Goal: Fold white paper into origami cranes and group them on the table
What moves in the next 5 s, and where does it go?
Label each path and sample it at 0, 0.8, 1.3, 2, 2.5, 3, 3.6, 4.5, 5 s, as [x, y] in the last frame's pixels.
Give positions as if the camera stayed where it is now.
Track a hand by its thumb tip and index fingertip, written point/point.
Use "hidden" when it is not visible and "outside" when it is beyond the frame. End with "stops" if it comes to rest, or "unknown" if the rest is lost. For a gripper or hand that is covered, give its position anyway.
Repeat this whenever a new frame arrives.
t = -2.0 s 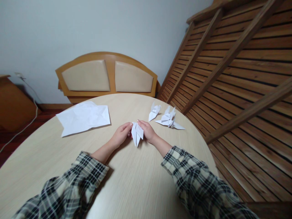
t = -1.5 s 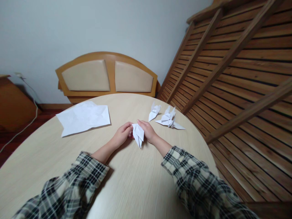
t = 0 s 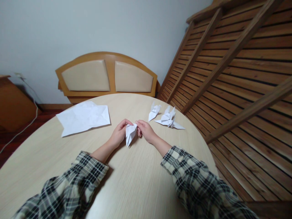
partly folded white paper crane: [130, 133] [131, 129] [131, 129] [131, 125] [132, 128] [133, 127] [133, 127] [133, 126] [132, 129]
left hand: [132, 126]/[131, 126] [130, 123]/[124, 121] [131, 124]/[128, 124] [136, 127]/[129, 126] [132, 123]/[131, 126] [130, 122]/[130, 124] [133, 123]/[132, 124] [131, 123]/[130, 124] [132, 124]/[130, 126]
right hand: [135, 121]/[137, 128] [135, 122]/[134, 125] [133, 122]/[134, 126] [134, 124]/[134, 126] [134, 124]/[136, 125] [132, 124]/[131, 120] [131, 126]/[129, 119] [132, 122]/[133, 124] [134, 121]/[137, 127]

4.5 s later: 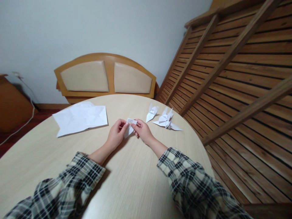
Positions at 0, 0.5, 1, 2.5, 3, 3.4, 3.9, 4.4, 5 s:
left hand: [128, 124]/[128, 125] [129, 125]/[127, 127] [129, 126]/[127, 128] [132, 126]/[130, 135] [133, 124]/[131, 132] [134, 126]/[131, 131] [132, 126]/[131, 130] [134, 128]/[131, 132] [134, 129]/[131, 135]
right hand: [130, 123]/[131, 125] [131, 122]/[135, 128] [131, 122]/[134, 128] stops

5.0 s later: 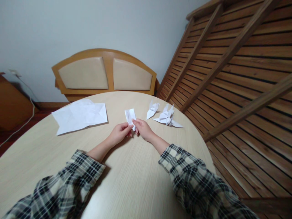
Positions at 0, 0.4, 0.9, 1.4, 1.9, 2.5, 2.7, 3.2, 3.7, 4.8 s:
left hand: [135, 126]/[131, 132] [134, 125]/[132, 130] [134, 127]/[133, 129] [134, 127]/[133, 128] [134, 128]/[133, 129] [124, 115]/[126, 123] [120, 114]/[122, 119] [127, 120]/[127, 121] [127, 119]/[127, 119] [133, 125]/[131, 127]
right hand: [130, 119]/[133, 127] [129, 120]/[131, 127] [130, 120]/[132, 127] [129, 121]/[132, 127] [129, 121]/[133, 127] [132, 119]/[134, 125] [130, 121]/[133, 127] [139, 113]/[139, 121] [133, 118]/[135, 121] [131, 120]/[134, 111]

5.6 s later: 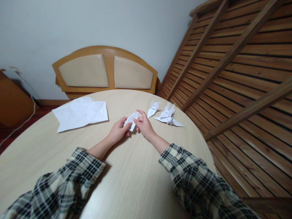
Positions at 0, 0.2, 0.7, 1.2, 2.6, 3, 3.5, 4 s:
right hand: [133, 119]/[136, 111] [133, 120]/[137, 113] [137, 117]/[141, 116] [137, 117]/[140, 117] [131, 122]/[132, 120] [129, 124]/[128, 121] stops

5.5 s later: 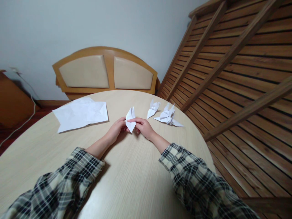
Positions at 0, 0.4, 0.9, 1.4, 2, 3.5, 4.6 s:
right hand: [133, 125]/[127, 122] [132, 125]/[128, 124] [134, 120]/[129, 122] [132, 119]/[135, 118] [131, 118]/[133, 120] [130, 119]/[133, 126] [129, 121]/[131, 126]

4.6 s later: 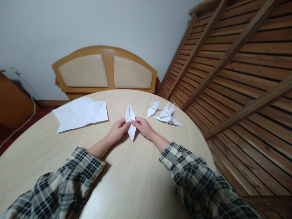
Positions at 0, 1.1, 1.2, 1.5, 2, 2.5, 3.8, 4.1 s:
left hand: [133, 122]/[133, 124] [131, 120]/[130, 125] [131, 120]/[130, 126] [131, 120]/[128, 126] [127, 117]/[129, 124] [129, 118]/[128, 120] [133, 120]/[131, 124] [132, 121]/[131, 123]
right hand: [129, 121]/[131, 125] [131, 117]/[133, 124] [132, 117]/[133, 124] [132, 116]/[134, 124] [132, 119]/[134, 123] [132, 119]/[132, 121] [130, 121]/[134, 119] [132, 118]/[134, 119]

